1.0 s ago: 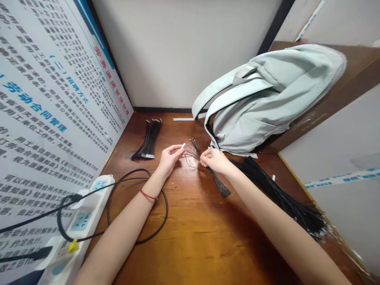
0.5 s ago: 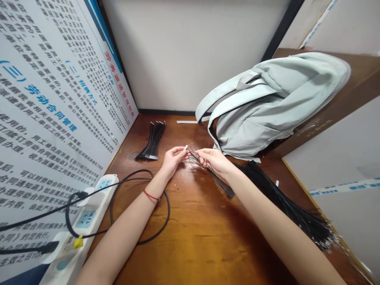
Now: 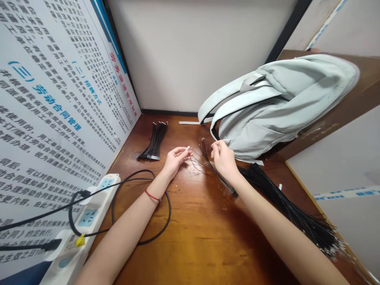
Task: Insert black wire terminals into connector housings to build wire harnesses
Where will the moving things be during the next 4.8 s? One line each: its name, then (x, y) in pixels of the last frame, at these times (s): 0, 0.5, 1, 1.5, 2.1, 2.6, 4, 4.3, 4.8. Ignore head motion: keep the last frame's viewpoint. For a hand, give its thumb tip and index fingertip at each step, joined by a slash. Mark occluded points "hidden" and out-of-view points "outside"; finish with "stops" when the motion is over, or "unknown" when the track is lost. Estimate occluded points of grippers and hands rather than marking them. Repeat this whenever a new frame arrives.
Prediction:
small white connector housing: (188, 148) (187, 147) (189, 149) (188, 149) (179, 143) (182, 143) stops
black wire harness: (214, 170) (196, 158) (196, 160) (196, 161) (192, 156) (192, 155) (195, 157) stops
left hand: (190, 151)/(188, 150) (190, 150)/(186, 149) (191, 151)/(188, 151) (190, 151)/(187, 150) (182, 146)/(180, 145) (184, 146)/(180, 143) (186, 147)/(185, 146) stops
right hand: (211, 147)/(210, 152) (199, 153)/(200, 155) (196, 155)/(195, 159) (200, 155)/(198, 158) (194, 143)/(194, 146) (195, 141)/(193, 143) (187, 148)/(186, 150) stops

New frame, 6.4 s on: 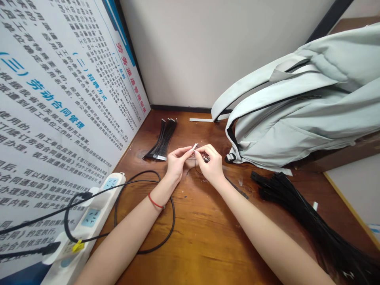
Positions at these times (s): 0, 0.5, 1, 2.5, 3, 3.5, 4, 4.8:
small white connector housing: (195, 146) (196, 146) (196, 146) (187, 142) (184, 141) stops
black wire harness: (205, 161) (205, 160) (205, 161) (198, 159) (212, 166) (215, 170) (215, 169) (208, 160)
left hand: (195, 151)/(191, 147) (196, 152)/(192, 147) (196, 153)/(193, 148) (191, 148)/(190, 146) (187, 147)/(184, 145) stops
right hand: (197, 151)/(196, 156) (196, 151)/(196, 155) (196, 152)/(197, 155) (200, 150)/(196, 154) (213, 165)/(211, 163) (227, 184)/(224, 181) (226, 188)/(223, 185) (218, 166)/(216, 167)

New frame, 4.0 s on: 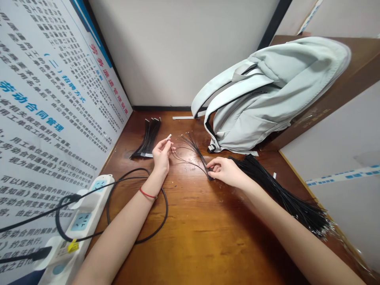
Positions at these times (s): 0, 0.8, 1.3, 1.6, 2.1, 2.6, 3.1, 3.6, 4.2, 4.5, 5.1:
black wire harness: (199, 158) (192, 151) (193, 149) (192, 150) (189, 150) (188, 151) (186, 151) (186, 150) (191, 153) (193, 153) (196, 154)
right hand: (210, 173)/(207, 170) (202, 155)/(200, 157) (201, 153)/(201, 157) (195, 154)/(200, 158) (192, 151)/(192, 152) (193, 150)/(187, 150) (194, 154)/(188, 157) (191, 151)/(188, 155) (180, 144)/(180, 147) (183, 146)/(181, 145) (179, 142)/(179, 143)

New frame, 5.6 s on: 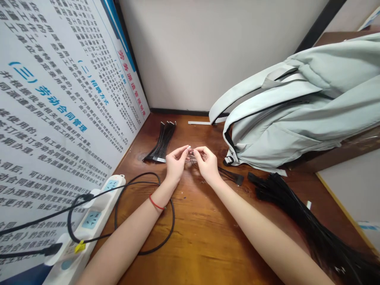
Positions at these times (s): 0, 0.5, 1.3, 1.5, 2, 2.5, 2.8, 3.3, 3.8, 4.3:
small white connector housing: (189, 147) (193, 148) (193, 148) (193, 148) (194, 149) (195, 149) (196, 149) (190, 147) (186, 145) (180, 144)
left hand: (190, 150)/(189, 146) (192, 151)/(191, 148) (192, 153)/(191, 148) (192, 153)/(191, 149) (193, 154)/(193, 150) (194, 154)/(194, 151) (194, 154)/(194, 152) (189, 152)/(189, 148) (188, 150)/(184, 146) (182, 148)/(178, 145)
right hand: (194, 151)/(193, 152) (192, 152)/(191, 154) (193, 152)/(192, 154) (193, 153)/(192, 155) (194, 153)/(194, 157) (194, 153)/(194, 157) (194, 153)/(194, 158) (192, 155)/(192, 158) (192, 156)/(189, 155) (227, 177)/(221, 177)

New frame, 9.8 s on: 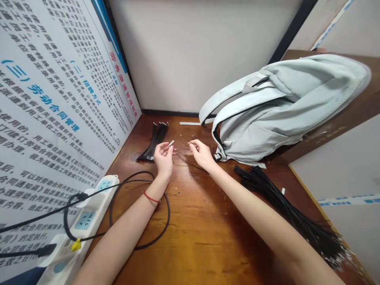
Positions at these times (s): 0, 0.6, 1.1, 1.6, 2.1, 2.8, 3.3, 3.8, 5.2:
small white connector housing: (172, 142) (176, 142) (178, 143) (181, 144) stops
black wire harness: (195, 161) (205, 159) stops
left hand: (173, 146)/(168, 144) (177, 145)/(176, 142) (179, 146)/(177, 143) (181, 147)/(180, 144) (181, 148)/(180, 145) stops
right hand: (191, 144)/(188, 145) (186, 144)/(183, 145) (188, 146)/(186, 148) (185, 146)/(184, 149) (185, 147)/(184, 151) stops

